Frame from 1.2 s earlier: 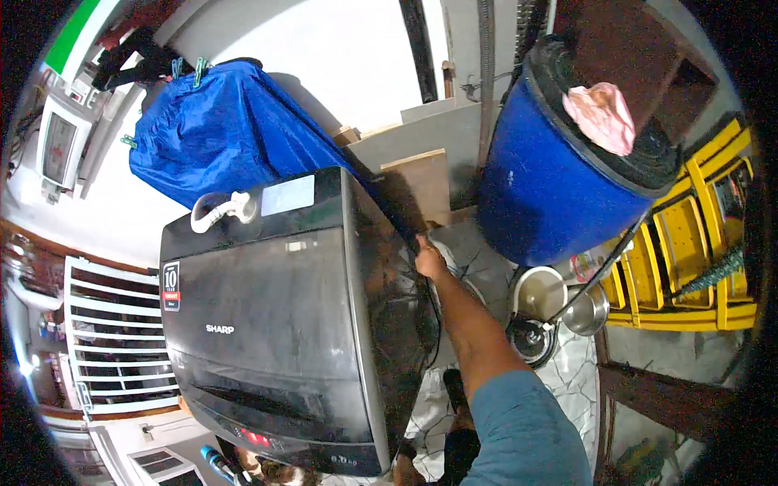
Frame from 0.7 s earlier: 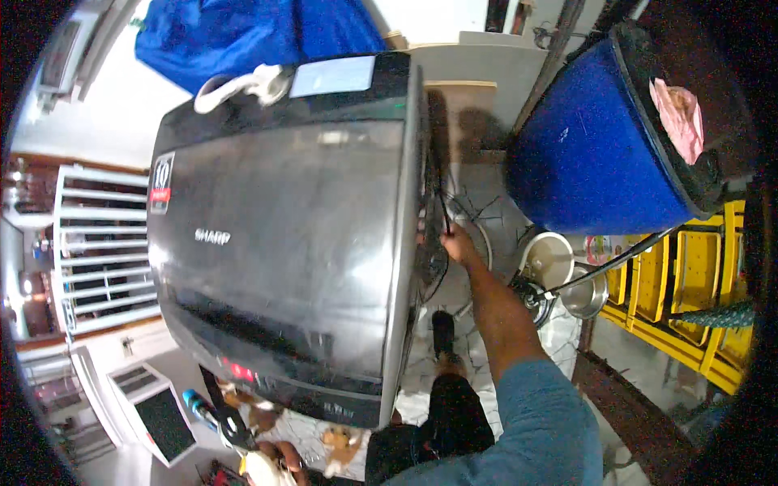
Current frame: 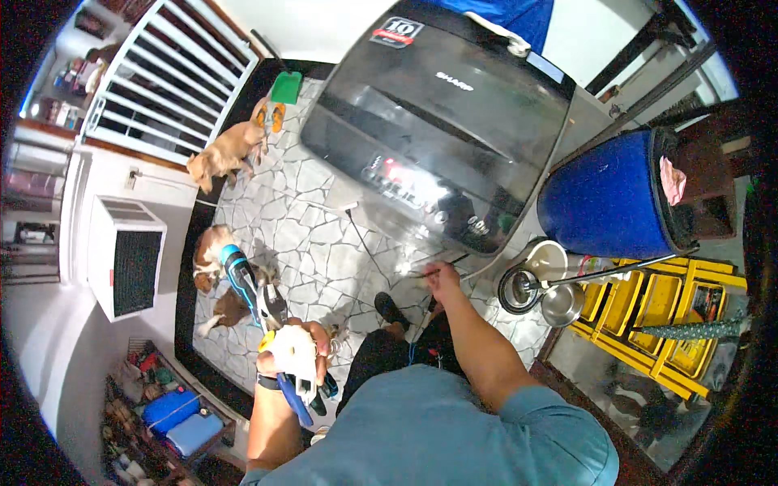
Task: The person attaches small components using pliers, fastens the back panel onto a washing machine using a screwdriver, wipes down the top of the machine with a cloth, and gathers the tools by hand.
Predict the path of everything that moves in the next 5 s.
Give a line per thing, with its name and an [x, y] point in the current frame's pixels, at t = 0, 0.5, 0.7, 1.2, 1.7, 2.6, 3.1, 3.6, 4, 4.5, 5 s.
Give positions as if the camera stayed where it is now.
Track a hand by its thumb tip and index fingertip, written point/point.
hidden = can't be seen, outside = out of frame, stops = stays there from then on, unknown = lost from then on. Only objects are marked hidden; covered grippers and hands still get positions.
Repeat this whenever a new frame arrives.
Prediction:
bundle of hand tools and white tape roll: [287, 346] [240, 368] [236, 370] [224, 360] [251, 362] [287, 353] [256, 333] [268, 338] [297, 337] [314, 354] [315, 338]
black power cord: [411, 275] [383, 272] [381, 273] [410, 261] [388, 273] stops
left hand: [270, 363]/[301, 340] [236, 385]/[263, 364] [231, 384]/[254, 361] [218, 368]/[235, 351] [247, 372]/[267, 349] [280, 356]/[296, 323] [249, 336]/[268, 309] [258, 340]/[280, 312] [290, 340]/[314, 310] [309, 357]/[334, 324] [313, 344]/[341, 319]
right hand: [437, 262]/[433, 264] [450, 239]/[449, 237] [448, 238]/[445, 238] [468, 249]/[473, 246] [488, 292]/[489, 293] [503, 211]/[530, 202] [510, 215]/[536, 207] [451, 246]/[456, 231] [322, 468]/[284, 457] [511, 330]/[512, 334] [500, 356]/[501, 354]

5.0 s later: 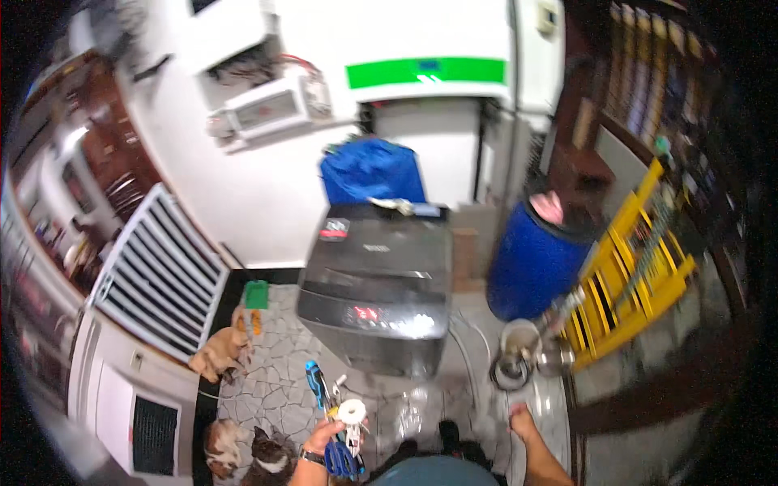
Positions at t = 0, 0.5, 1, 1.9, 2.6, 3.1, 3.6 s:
bundle of hand tools and white tape roll: [340, 423] [373, 407] [436, 441] [519, 450] [508, 447] [532, 455] [550, 483]
left hand: [340, 424]/[355, 407] [372, 408]/[393, 400] [439, 444]/[454, 428] [523, 452]/[530, 449] [510, 448]/[518, 447] [534, 457]/[542, 454] [551, 485]/[559, 475]
right hand: [507, 407]/[509, 406] outside outside outside outside outside outside

